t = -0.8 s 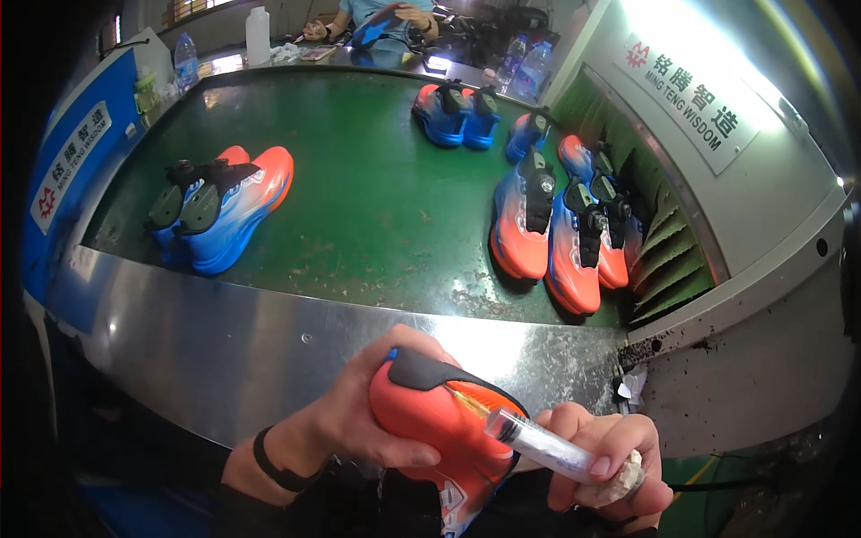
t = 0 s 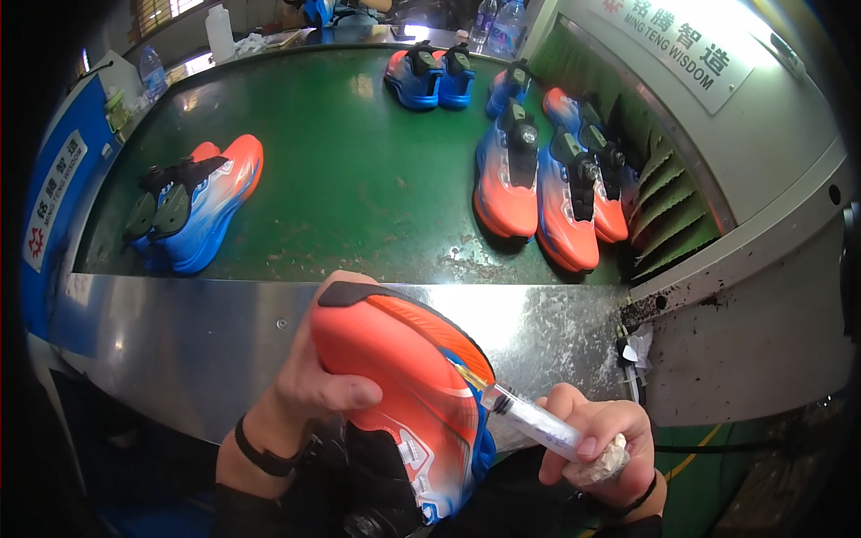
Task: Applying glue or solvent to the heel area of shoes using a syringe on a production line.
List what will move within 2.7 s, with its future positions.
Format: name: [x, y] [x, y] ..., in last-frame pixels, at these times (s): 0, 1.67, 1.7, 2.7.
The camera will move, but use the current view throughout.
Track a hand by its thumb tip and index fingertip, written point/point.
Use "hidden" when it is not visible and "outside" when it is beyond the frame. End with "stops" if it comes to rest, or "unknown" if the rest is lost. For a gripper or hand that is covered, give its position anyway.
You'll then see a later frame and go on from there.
orange and blue sneaker: [410, 410] [350, 407] [347, 406] [374, 413]
clear syringe with wrapped plunger: [541, 426] [515, 482] [513, 482] [480, 459]
left hand: [377, 402]/[377, 294] [273, 308]/[302, 292] [268, 308]/[299, 295] [317, 515]/[335, 465]
right hand: [662, 475]/[582, 462] [551, 533]/[529, 506] [547, 533]/[527, 505] [487, 526]/[484, 487]

